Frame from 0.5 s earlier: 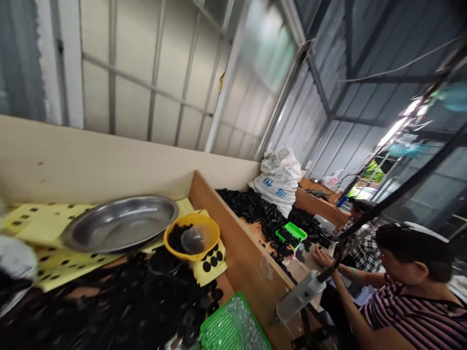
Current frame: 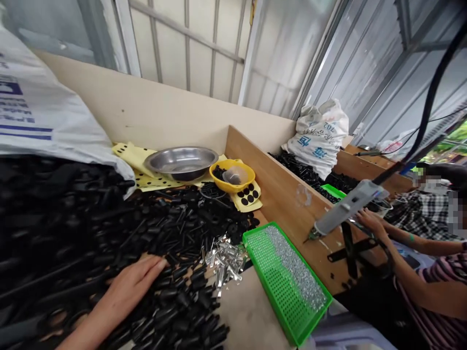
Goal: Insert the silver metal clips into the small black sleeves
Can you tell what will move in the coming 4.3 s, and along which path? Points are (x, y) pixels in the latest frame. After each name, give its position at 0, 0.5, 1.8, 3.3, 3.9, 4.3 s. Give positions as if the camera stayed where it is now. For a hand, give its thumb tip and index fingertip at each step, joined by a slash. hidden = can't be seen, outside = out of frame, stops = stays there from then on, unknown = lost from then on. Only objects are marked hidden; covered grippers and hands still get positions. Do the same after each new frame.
small black sleeve: hidden hidden hidden hidden (176, 273) (184, 284)
left hand: (169, 265)/(167, 275) (163, 267)/(166, 278) (161, 266)/(168, 270) (124, 264)/(129, 270) (174, 269)/(179, 263) (181, 289)/(187, 279)

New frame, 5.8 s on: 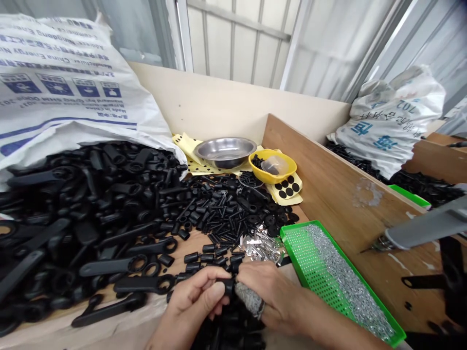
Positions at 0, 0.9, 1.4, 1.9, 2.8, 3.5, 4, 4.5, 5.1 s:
small black sleeve: (227, 286) (222, 287) (218, 288) (220, 288) (220, 297) (219, 299) (198, 308) hidden hidden
left hand: (228, 284)/(230, 283) (222, 289)/(223, 281) (217, 294)/(220, 283) (219, 295)/(226, 282) (219, 304)/(228, 293) (218, 309)/(222, 296) (201, 311)/(207, 303) (169, 275)/(182, 271) unknown
right hand: (242, 299)/(240, 306) (243, 305)/(246, 307) (233, 299)/(233, 314) (244, 304)/(244, 313) (245, 310)/(249, 314) (244, 317)/(239, 319) (242, 274)/(224, 271) (229, 241)/(222, 244) (201, 231)/(202, 231)

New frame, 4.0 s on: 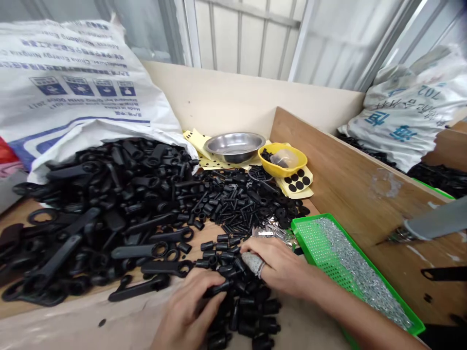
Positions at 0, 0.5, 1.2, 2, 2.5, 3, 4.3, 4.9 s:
small black sleeve: hidden hidden hidden (190, 234) (189, 237) (195, 232) (227, 247) (234, 256)
left hand: (220, 291)/(226, 285) (189, 259)/(200, 257) unknown
right hand: (257, 260)/(241, 257) (243, 231)/(236, 233) (215, 221)/(216, 222) (215, 225)/(215, 226) (214, 227)/(211, 224) (217, 231)/(214, 230) (255, 247)/(235, 241) (258, 267)/(245, 265)

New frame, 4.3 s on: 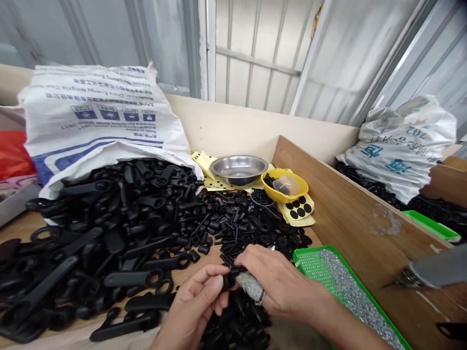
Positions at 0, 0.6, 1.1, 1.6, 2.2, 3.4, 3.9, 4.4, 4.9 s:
small black sleeve: (228, 281) (234, 292) (225, 317) (216, 318) hidden hidden hidden hidden hidden
small black sleeve: hidden hidden hidden hidden (203, 249) (197, 249) (206, 242) (216, 256) (227, 273)
left hand: (227, 275)/(229, 273) (234, 299)/(239, 295) (230, 328)/(235, 310) (220, 329)/(228, 316) (212, 280)/(218, 279) (198, 252)/(202, 249) (213, 246)/(202, 242) (222, 259)/(217, 252) (229, 276)/(229, 269)
right hand: (257, 282)/(237, 274) (260, 307)/(245, 304) (250, 335)/(244, 331) (241, 332)/(229, 329) (235, 257)/(231, 259) (218, 255)/(217, 252) (223, 250)/(222, 250) (246, 261)/(244, 267) (250, 279)/(248, 281)

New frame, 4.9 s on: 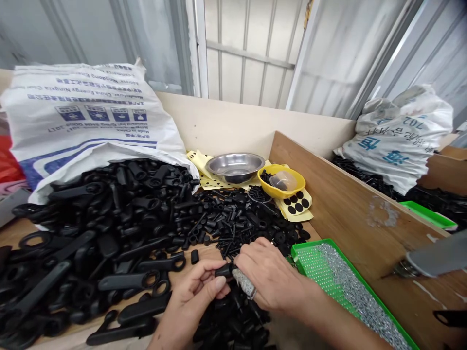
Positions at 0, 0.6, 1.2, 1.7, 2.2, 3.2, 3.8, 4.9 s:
small black sleeve: (223, 272) (226, 284) (227, 296) (221, 298) hidden hidden hidden hidden
small black sleeve: hidden hidden hidden hidden hidden (229, 261) (241, 283) (233, 285)
left hand: (224, 274)/(225, 268) (223, 289)/(232, 277) (229, 297)/(233, 289) (217, 301)/(225, 293) (210, 305)/(221, 295) (229, 266)/(233, 258) (243, 290)/(250, 266) (237, 291)/(244, 276)
right hand: (247, 277)/(244, 279) (243, 285)/(248, 301) (244, 303)/(243, 311) (245, 292)/(238, 297) (268, 273)/(259, 275) (262, 263)/(257, 264) (252, 277)/(263, 285) (265, 291)/(254, 291)

